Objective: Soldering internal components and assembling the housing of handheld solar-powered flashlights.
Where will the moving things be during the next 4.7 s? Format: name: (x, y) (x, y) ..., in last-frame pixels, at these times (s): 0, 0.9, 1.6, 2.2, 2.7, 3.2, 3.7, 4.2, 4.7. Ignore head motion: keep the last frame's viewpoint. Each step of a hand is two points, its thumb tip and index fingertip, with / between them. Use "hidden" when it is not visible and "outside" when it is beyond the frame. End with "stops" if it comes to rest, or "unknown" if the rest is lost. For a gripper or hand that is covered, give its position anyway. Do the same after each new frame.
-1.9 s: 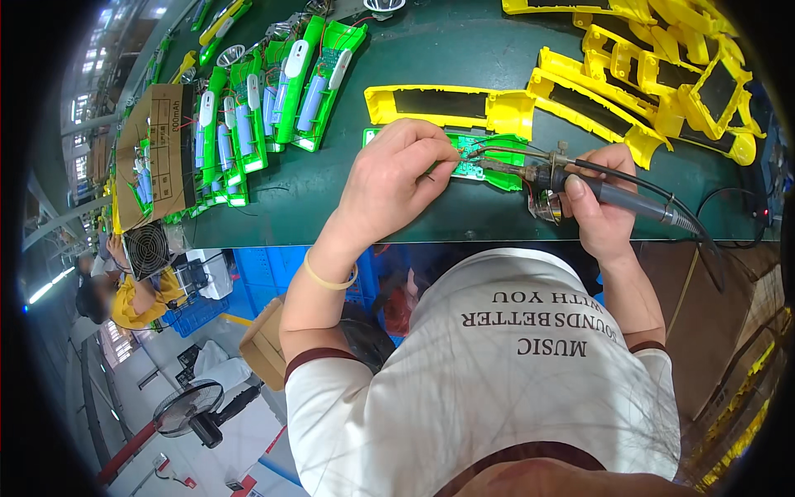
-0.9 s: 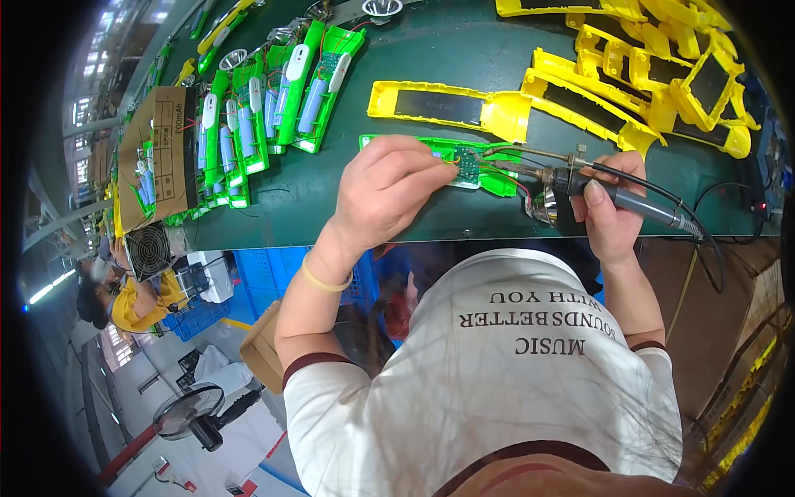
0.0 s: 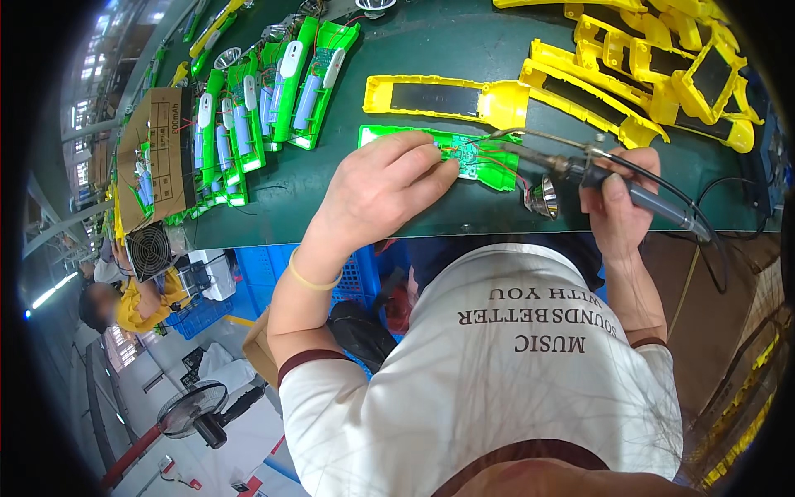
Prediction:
grey soldering iron with solder feeder: (609, 184) (640, 169) (635, 169) (597, 174) (604, 143) (592, 143) (590, 144) (616, 191) (611, 189)
yellow cover with solar panel: (445, 99) (445, 99) (445, 99) (472, 126) (480, 125) (493, 137) (473, 144) (500, 140) (500, 140)
left hand: (424, 182)/(450, 168) (483, 142)/(479, 134) (453, 120)/(449, 113) (458, 141)/(460, 134) (457, 142)/(457, 135) (473, 158)/(476, 150) (462, 170)/(457, 143) (480, 157)/(483, 151) unknown
right hand: (606, 183)/(619, 165) (662, 180)/(657, 161) (653, 173)/(651, 161) (571, 169)/(592, 157) (603, 148)/(615, 130) (577, 133)/(588, 122) (570, 138)/(582, 126) (617, 194)/(633, 180) (598, 188)/(616, 175)

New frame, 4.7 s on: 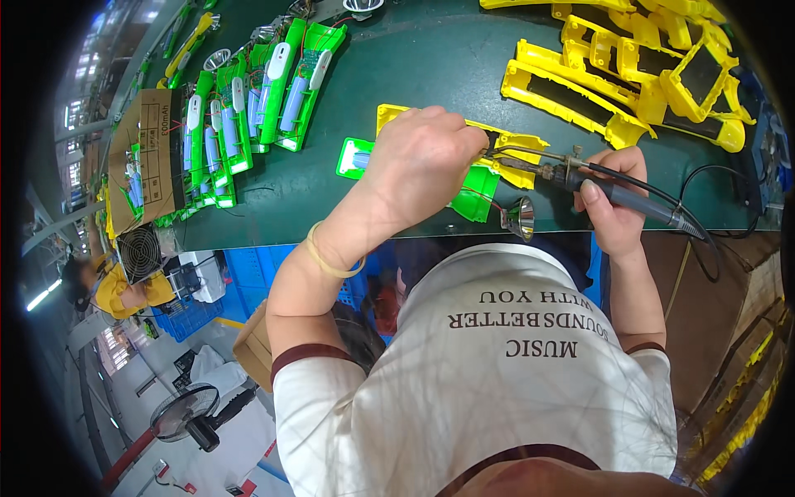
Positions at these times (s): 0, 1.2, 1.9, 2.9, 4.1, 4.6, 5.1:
grey soldering iron with solder feeder: (596, 188) (583, 138) (583, 147) (521, 143) (661, 150) (619, 143) (623, 153)
yellow cover with solar panel: (487, 139) (485, 143) (454, 132) (432, 130) (460, 122) (442, 131) (454, 134)
yellow cover with solar panel: (574, 103) (574, 103) (574, 103) (574, 103) (575, 82) (501, 95) (505, 100)
right hand: (583, 187)/(602, 174) (576, 133)/(587, 120) (576, 142)/(592, 131) (484, 145)/(511, 132) (663, 145)/(662, 118) (640, 170)/(632, 130) (640, 177)/(632, 140)

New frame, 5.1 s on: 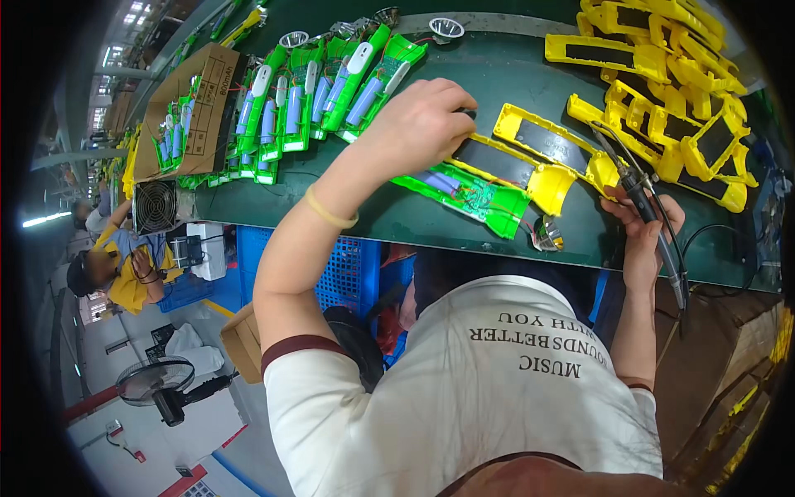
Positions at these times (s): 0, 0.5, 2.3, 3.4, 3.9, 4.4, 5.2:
grey soldering iron with solder feeder: (643, 205) (635, 201) (617, 211) (650, 208) (602, 218) (596, 213) (608, 213)
green flashlight body with circuit board: (460, 193) (474, 146) (348, 6) stops
yellow cover with solar panel: (507, 165) (477, 120) outside stops
yellow cover with solar panel: (553, 145) (580, 150) (534, 144) (496, 126) stops
green flashlight body with circuit board: hidden outside outside (498, 168) stops
left hand: (459, 143)/(466, 128) (427, 146)/(417, 106) outside (477, 178)/(488, 159) (478, 179)/(485, 171) (479, 172)/(480, 166) (441, 188)/(435, 172)
right hand: (655, 226)/(652, 196) (651, 225)/(645, 196) (601, 211)/(612, 191) (665, 215)/(664, 200) (590, 216)/(610, 207) (579, 209)/(600, 201) (604, 213)/(619, 203)

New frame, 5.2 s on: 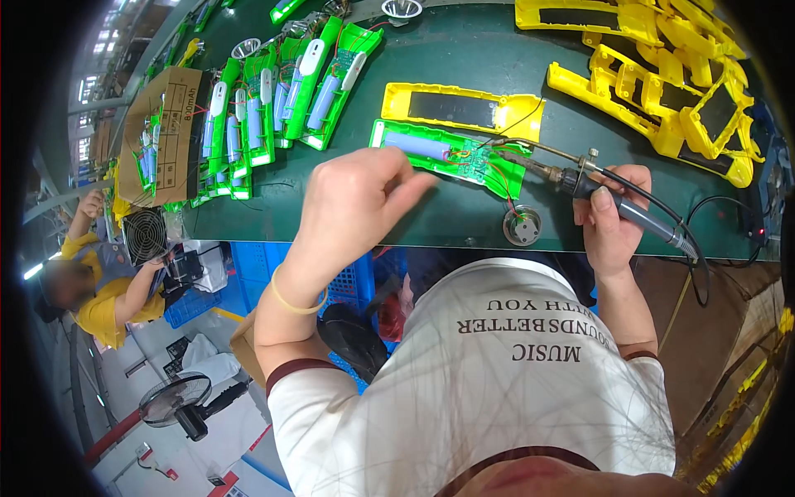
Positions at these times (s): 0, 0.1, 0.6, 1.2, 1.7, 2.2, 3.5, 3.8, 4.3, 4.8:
grey soldering iron with solder feeder: (599, 195) (600, 198) (592, 214) (589, 211) (649, 179) (624, 165) (623, 143) (609, 136) (624, 157) (631, 162)
yellow cover with solar panel: (462, 109) (462, 109) (462, 109) (462, 109) (462, 109) (462, 109) (499, 123) (511, 131) (503, 134) (503, 134)
left hand: (409, 186)/(400, 170) (421, 191)/(420, 181) (436, 181)/(457, 167) (436, 182)/(459, 169) (516, 158)/(530, 90) (467, 119)/(471, 112) (482, 123)/(478, 122) (503, 145)/(503, 144) (446, 121)/(446, 100) (469, 131)/(475, 119)
right hand: (594, 197)/(610, 182) (598, 198)/(613, 183) (581, 210)/(601, 198) (573, 209)/(596, 198) (667, 194)/(659, 173) (627, 164)/(641, 152) (608, 133)/(613, 120) (600, 134)/(609, 122) (626, 161)/(635, 146) (639, 164)/(647, 154)

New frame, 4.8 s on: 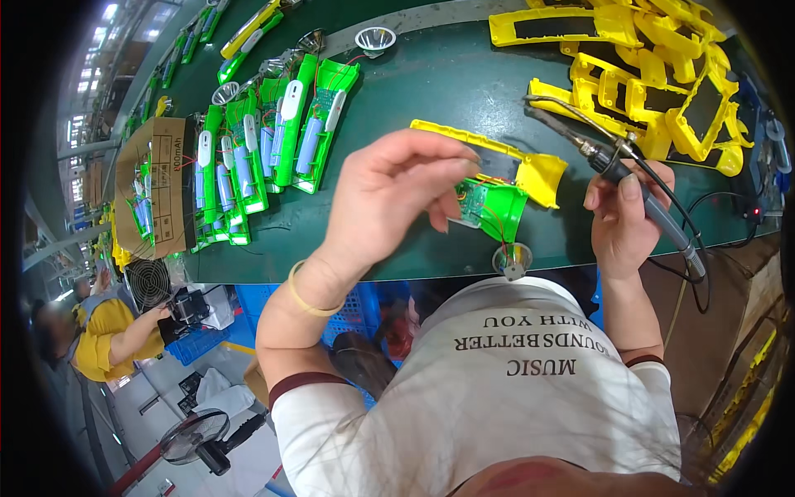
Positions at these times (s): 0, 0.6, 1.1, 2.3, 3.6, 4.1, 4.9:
grey soldering iron with solder feeder: (621, 176) (548, 177) (535, 172) (624, 195) (650, 211) (645, 209) (642, 212)
yellow cover with solar panel: (493, 160) (456, 148) (450, 147) (475, 152) (473, 207) outside outside
green flashlight body with circuit board: (472, 203) (472, 203) (472, 203) (472, 203) (455, 235) outside (306, 13)
left hand: (457, 168)/(462, 155) (409, 150)/(412, 142) (409, 146)/(414, 140) (407, 146)/(410, 138) (414, 224)/(415, 202) (316, 8)/outside outside
right hand: (629, 179)/(636, 166) (523, 173)/(548, 161) (508, 172)/(532, 158) (636, 198)/(634, 182) (680, 247)/(663, 199) (671, 243)/(655, 207) (672, 246)/(655, 217)

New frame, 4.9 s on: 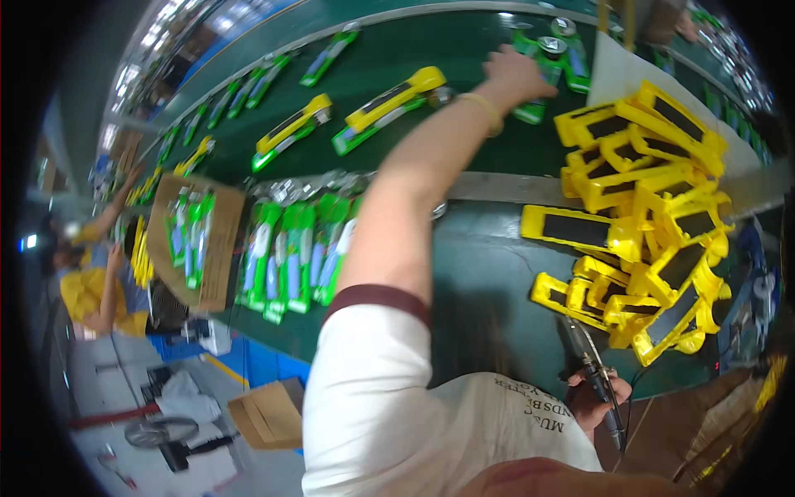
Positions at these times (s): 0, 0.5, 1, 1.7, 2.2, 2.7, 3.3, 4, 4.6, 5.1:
grey soldering iron with solder feeder: (599, 379) (612, 368) (618, 362) (623, 360) (626, 357) (622, 357) (619, 357) (612, 392) (628, 407) (630, 399)
bunch of green flashlight bodies: (534, 75) (180, 143) (184, 215) (187, 218) (189, 214) (185, 214) (191, 213) (172, 229) stops
green flashlight body with circuit board: (574, 58) (574, 58) (574, 58) (574, 58) (574, 58) (574, 58) (574, 58) (574, 58) (541, 44) (519, 23)
left hand: (556, 96)/(521, 63) (200, 135)/(184, 142) (190, 217)/(184, 217) (184, 219)/(189, 216) (168, 202)/(158, 207) (185, 217)/(179, 223) (191, 221)/(187, 207) (541, 93)/(541, 69) (563, 67)/(548, 49) (579, 51)/(558, 43)
right hand: (610, 409)/(610, 381) (627, 398)/(623, 369) (632, 385)/(630, 369) (638, 377)/(636, 360) (638, 375)/(635, 360) (636, 375)/(635, 356) (634, 378)/(631, 362) (626, 417)/(628, 392) (640, 426)/(638, 406) (642, 429)/(644, 408)

